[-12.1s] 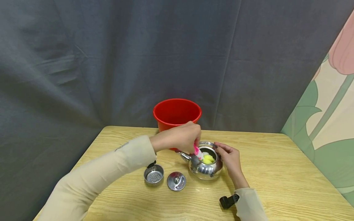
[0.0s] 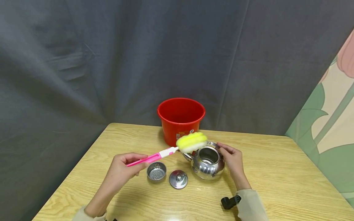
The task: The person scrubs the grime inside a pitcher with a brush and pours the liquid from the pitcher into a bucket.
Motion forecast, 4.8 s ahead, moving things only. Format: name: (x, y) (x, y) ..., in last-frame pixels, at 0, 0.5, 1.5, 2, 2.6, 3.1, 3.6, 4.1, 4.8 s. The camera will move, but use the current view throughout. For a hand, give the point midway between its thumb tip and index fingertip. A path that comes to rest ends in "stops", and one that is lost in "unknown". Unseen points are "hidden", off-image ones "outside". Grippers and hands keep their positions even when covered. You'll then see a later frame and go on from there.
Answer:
pink-handled yellow sponge brush: (166, 153) (145, 151) (129, 150) (127, 153) (128, 155) (131, 163) (133, 164) stops
left hand: (152, 160) (131, 163) (119, 160) (118, 162) (121, 165) (129, 175) (131, 180) (132, 183) (132, 184)

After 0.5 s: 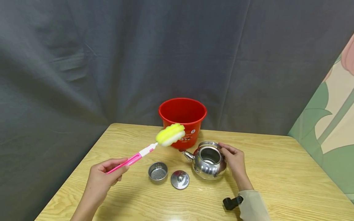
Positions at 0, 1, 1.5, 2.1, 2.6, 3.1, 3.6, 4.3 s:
pink-handled yellow sponge brush: (147, 151) (130, 150) (128, 153) (130, 156) (133, 163) (134, 165) stops
left hand: (132, 163) (121, 161) (120, 162) (123, 166) (131, 175) (133, 180) (133, 183) (134, 184)

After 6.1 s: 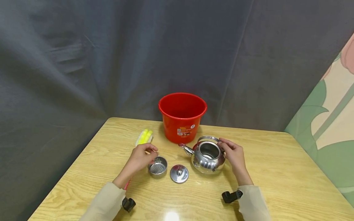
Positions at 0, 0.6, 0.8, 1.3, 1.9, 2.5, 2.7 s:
left hand: (161, 153) (187, 140) (194, 142) (200, 145) (197, 146) (192, 143) (189, 140)
right hand: (224, 141) (228, 148) (227, 149) (226, 150) (224, 151) (223, 149) (223, 145)

